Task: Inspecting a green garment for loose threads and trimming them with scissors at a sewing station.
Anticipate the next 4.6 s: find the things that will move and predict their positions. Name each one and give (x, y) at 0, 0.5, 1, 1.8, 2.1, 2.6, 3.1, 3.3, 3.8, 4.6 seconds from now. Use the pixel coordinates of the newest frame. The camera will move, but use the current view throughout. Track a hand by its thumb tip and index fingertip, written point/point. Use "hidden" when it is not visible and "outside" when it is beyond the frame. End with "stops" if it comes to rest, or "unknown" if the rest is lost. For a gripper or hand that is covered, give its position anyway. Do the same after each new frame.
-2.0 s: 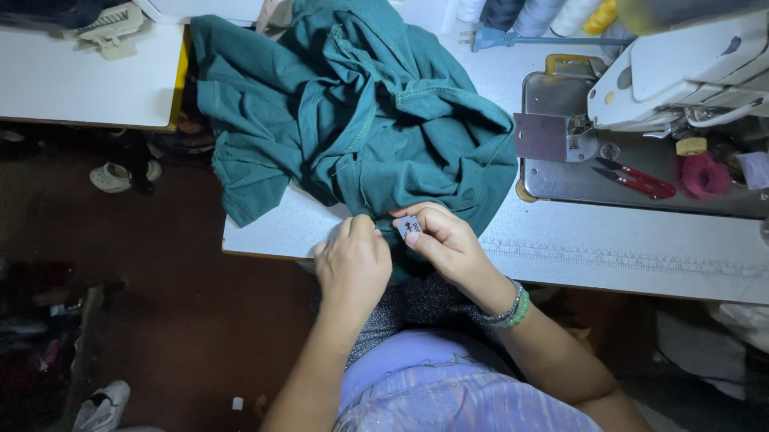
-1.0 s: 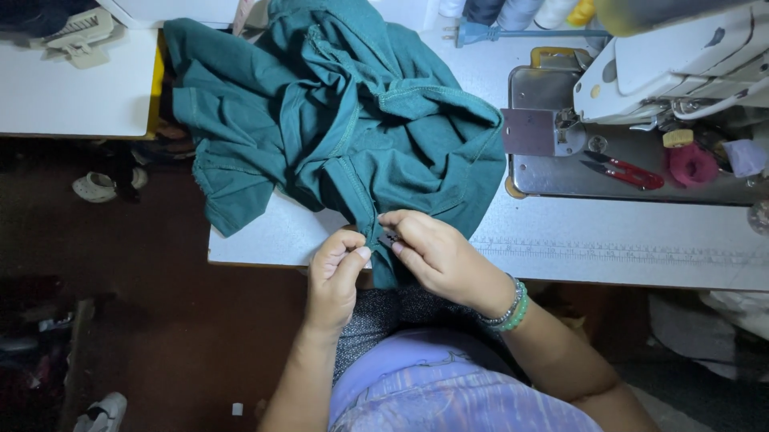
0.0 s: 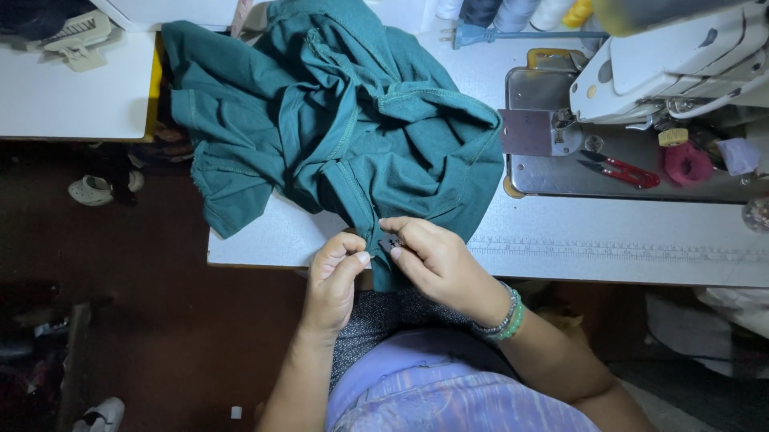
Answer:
green garment: (336, 127) (336, 126) (337, 127) (343, 128) (340, 117) (336, 110) (333, 105) (334, 104) (340, 105) (341, 106)
razor blade: (389, 244) (382, 245) (390, 250) (413, 213) (416, 176) (422, 145) (417, 169) (417, 167) (418, 167) (409, 174)
left hand: (368, 253)/(367, 256) (370, 255)/(371, 261) (372, 241)/(360, 255) (370, 223)/(360, 227) (373, 204)/(365, 206) (364, 185)/(362, 186) (391, 198)/(374, 194) (390, 209)/(374, 185) (389, 192)/(378, 194) (381, 191)/(369, 198)
right hand: (394, 247)/(407, 260) (380, 256)/(390, 267) (411, 254)/(398, 244) (405, 224)/(422, 229) (406, 182)/(415, 181) (412, 152)/(410, 150) (412, 179)/(409, 181) (409, 173)/(407, 179) (413, 173)/(409, 181) (410, 176)/(419, 188)

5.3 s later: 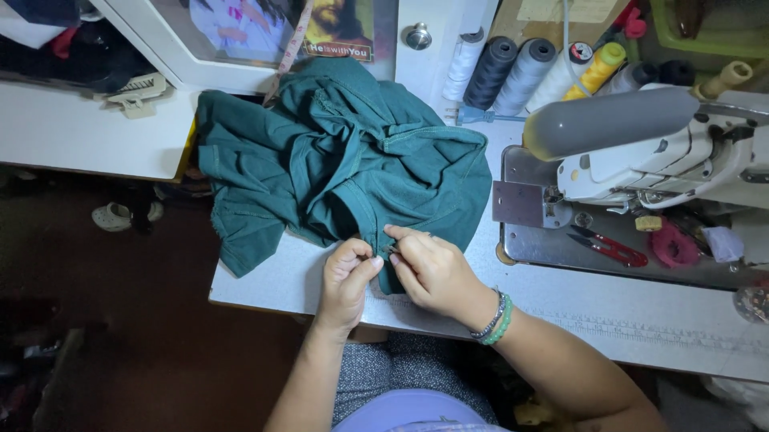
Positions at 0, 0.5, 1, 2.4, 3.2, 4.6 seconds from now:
razor blade: (393, 250) (393, 251) (394, 252) (394, 251) (414, 218) (384, 266)
left hand: (380, 260)/(370, 264) (381, 262)/(372, 266) (379, 263)/(369, 268) (380, 263)/(372, 269) (367, 258)/(358, 265) (370, 277)/(370, 283)
right hand: (388, 254)/(396, 260) (389, 257)/(398, 265) (390, 255)/(396, 263) (388, 256)/(397, 265) (414, 224)/(412, 230) (386, 273)/(399, 277)

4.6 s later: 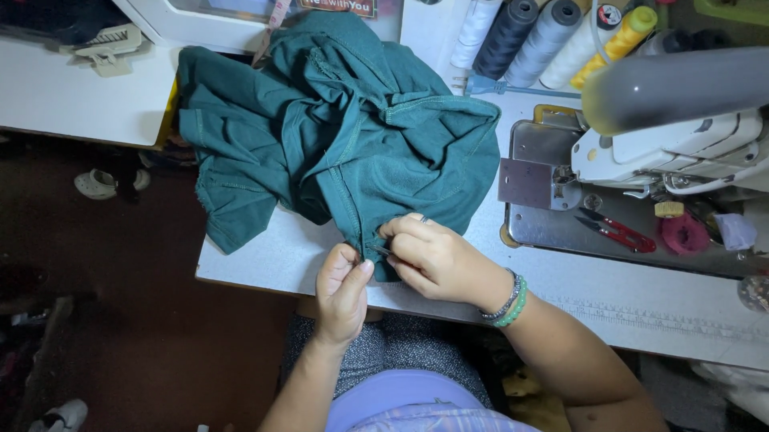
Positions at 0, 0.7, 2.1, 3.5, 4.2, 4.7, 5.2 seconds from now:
green garment: (340, 139) (343, 139) (341, 142) (324, 161) stops
razor blade: (383, 250) (388, 251) (400, 222) (488, 249) (430, 233) (416, 237) (409, 222)
left hand: (368, 259)/(367, 266) (367, 265)/(366, 264) (353, 265)/(355, 256) (350, 220)/(347, 199) (382, 232)/(366, 205) (344, 203)/(348, 215) (370, 211)/(367, 201)
right hand: (386, 257)/(399, 262) (391, 255)/(405, 263) (401, 232)/(416, 242) (480, 259)/(484, 276) (422, 246)/(425, 261) (410, 249)/(418, 265) (403, 229)/(406, 249)

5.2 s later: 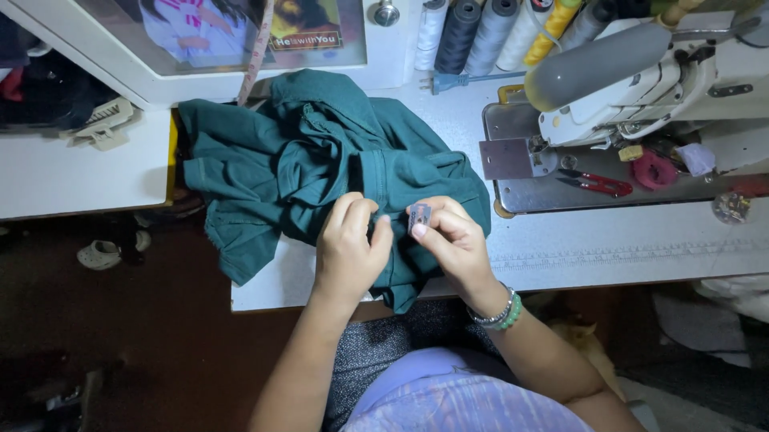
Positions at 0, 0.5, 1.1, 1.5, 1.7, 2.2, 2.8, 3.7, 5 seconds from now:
razor blade: (419, 217) (419, 228) (420, 250) (423, 272) (424, 266) (420, 266) (426, 267) (432, 280) (433, 271)
left hand: (382, 215)/(377, 207) (381, 241)/(380, 244) (382, 255)/(378, 259) (395, 269)/(391, 271) (397, 271)/(393, 269) (402, 279)/(395, 275) (398, 280)/(392, 277) (407, 285)/(403, 285) (398, 285)/(397, 283)
right hand: (416, 224)/(422, 241) (412, 234)/(416, 250) (416, 257)/(426, 270) (421, 276)/(437, 298) (425, 269)/(441, 293) (424, 270)/(432, 287) (429, 273)/(445, 293) (437, 288)/(451, 308) (436, 278)/(450, 293)

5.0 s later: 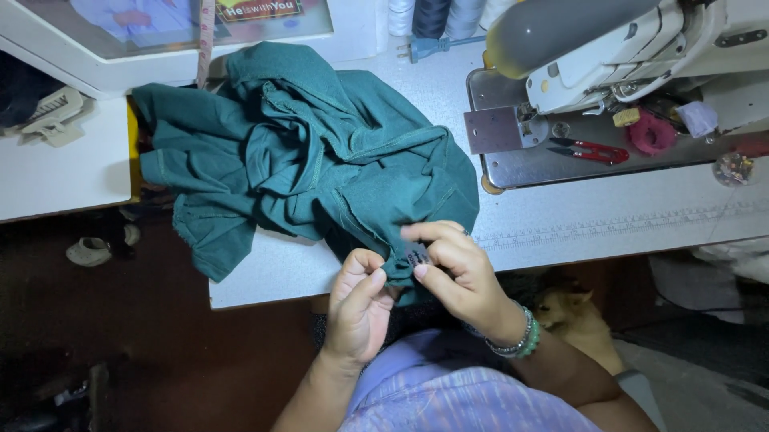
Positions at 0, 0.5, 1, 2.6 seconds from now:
left hand: (381, 272)/(380, 270) (398, 275)/(393, 275) (402, 281)/(392, 274) (385, 286)/(383, 283)

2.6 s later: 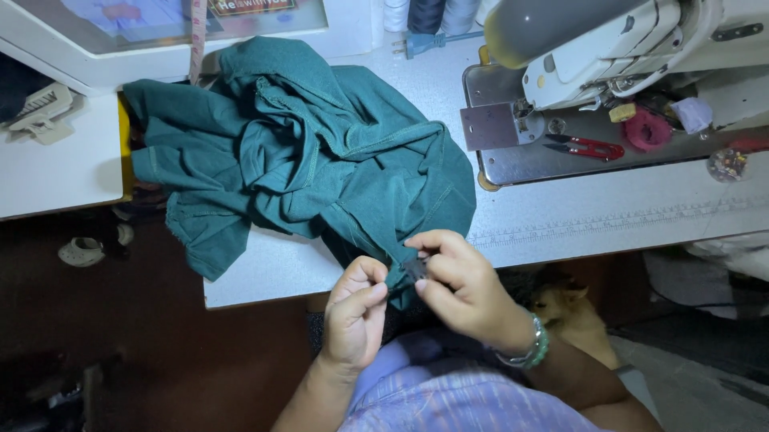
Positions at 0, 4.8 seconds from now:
green garment: (309, 157) (305, 173)
razor blade: (416, 270) (487, 231)

